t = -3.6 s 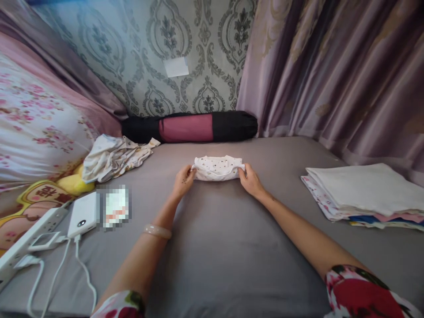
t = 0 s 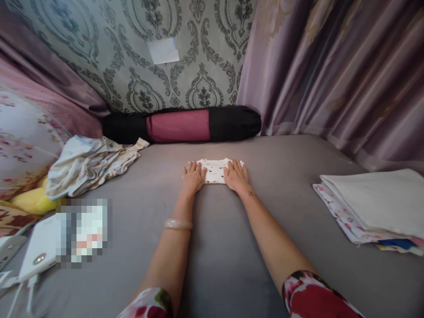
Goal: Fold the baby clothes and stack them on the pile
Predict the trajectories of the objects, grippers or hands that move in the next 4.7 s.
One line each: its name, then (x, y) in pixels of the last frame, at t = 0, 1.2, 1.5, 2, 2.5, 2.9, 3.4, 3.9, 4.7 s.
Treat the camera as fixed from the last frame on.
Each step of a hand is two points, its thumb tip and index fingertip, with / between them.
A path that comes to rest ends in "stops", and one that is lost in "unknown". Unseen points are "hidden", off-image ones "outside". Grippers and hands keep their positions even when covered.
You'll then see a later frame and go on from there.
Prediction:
left hand: (205, 170)/(201, 164) (212, 173)/(213, 166) (211, 172)/(212, 166) (197, 172)/(201, 168) (175, 178)/(177, 170) (175, 180)/(179, 171) (176, 179)/(180, 171) (180, 175)/(185, 169) (193, 179)/(194, 171)

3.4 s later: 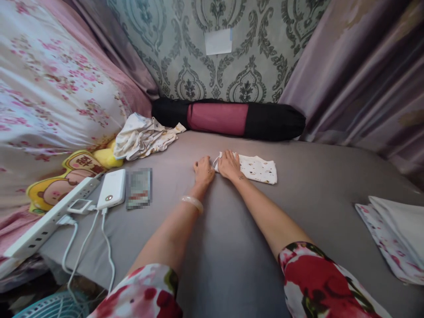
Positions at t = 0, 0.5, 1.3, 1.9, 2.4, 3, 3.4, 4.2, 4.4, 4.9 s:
left hand: (207, 166)/(211, 159) (212, 163)/(216, 159) (224, 168)/(225, 162) (208, 188)/(206, 180) (161, 195)/(149, 188) (156, 191)/(144, 191) (203, 182)/(196, 174) (231, 165)/(233, 164) (228, 159)/(231, 159) (225, 157)/(224, 156)
right hand: (220, 158)/(223, 152) (218, 159)/(220, 153) (239, 164)/(240, 156) (260, 168)/(262, 161) (263, 168)/(267, 160) (263, 169)/(267, 160) (262, 169)/(265, 162) (264, 164)/(261, 165) (266, 164)/(265, 164) (266, 165)/(265, 165)

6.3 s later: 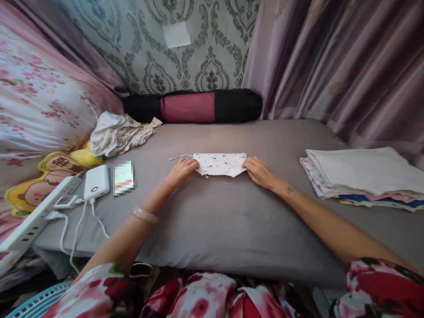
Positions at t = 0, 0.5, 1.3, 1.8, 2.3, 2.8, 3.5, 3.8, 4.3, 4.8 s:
left hand: (193, 170)/(199, 170) (203, 163)/(207, 159) (216, 163)/(215, 155) (216, 162)/(206, 155) (210, 164)/(207, 157) (208, 164)/(206, 157) (199, 159)/(201, 155) (195, 158)/(199, 153) (190, 160)/(195, 153) (187, 158)/(191, 152)
right hand: (249, 169)/(243, 171) (236, 163)/(228, 161) (219, 162)/(221, 155) (224, 161)/(235, 154) (231, 163)/(233, 156) (228, 164)/(230, 155) unknown

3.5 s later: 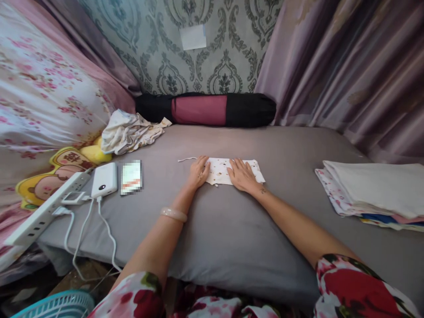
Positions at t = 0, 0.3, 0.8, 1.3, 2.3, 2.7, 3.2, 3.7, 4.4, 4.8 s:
left hand: (209, 163)/(211, 158) (204, 162)/(208, 157) (199, 163)/(204, 156) (196, 161)/(200, 155) (194, 156)/(201, 155) (208, 168)/(214, 161) (218, 171)/(217, 164) stops

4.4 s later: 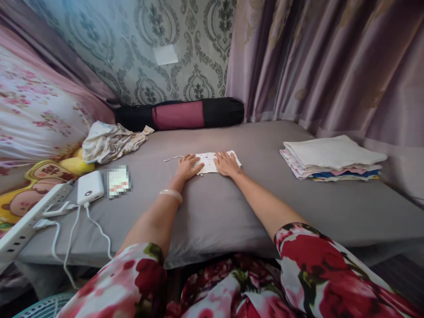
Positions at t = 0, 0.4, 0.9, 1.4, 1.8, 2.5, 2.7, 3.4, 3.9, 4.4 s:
white baby top with small dark dots: (212, 163) (212, 163) (212, 163) (213, 161) (212, 160) (230, 147) (263, 139) (346, 135) (340, 142) (327, 145)
left hand: (202, 165)/(200, 159) (202, 165)/(200, 159) (201, 165)/(199, 159) (190, 160)/(186, 166) (193, 158)/(187, 162) (214, 140)/(207, 146) (241, 133)/(236, 137) (318, 137)/(315, 140) (313, 146)/(311, 148) (305, 152)/(305, 157)
right hand: (215, 159)/(215, 154) (215, 160)/(218, 153) (216, 159)/(217, 154) (235, 155)/(239, 161) (233, 158)/(234, 159) (252, 147)/(252, 150) (289, 135)/(287, 138) (379, 124)/(385, 121) (373, 131)/(376, 130) (371, 138)/(366, 139)

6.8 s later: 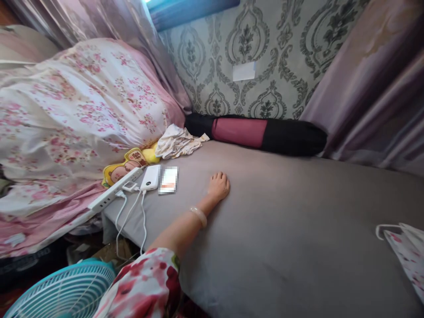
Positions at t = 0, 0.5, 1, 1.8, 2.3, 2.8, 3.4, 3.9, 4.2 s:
crumpled cream patterned baby garment: (192, 143) (192, 143) (192, 143) (192, 143) (192, 143) (204, 152) (226, 168) (237, 183) (247, 178)
left hand: (228, 180)/(226, 179) (228, 180)/(226, 179) (220, 174)/(222, 176) unknown

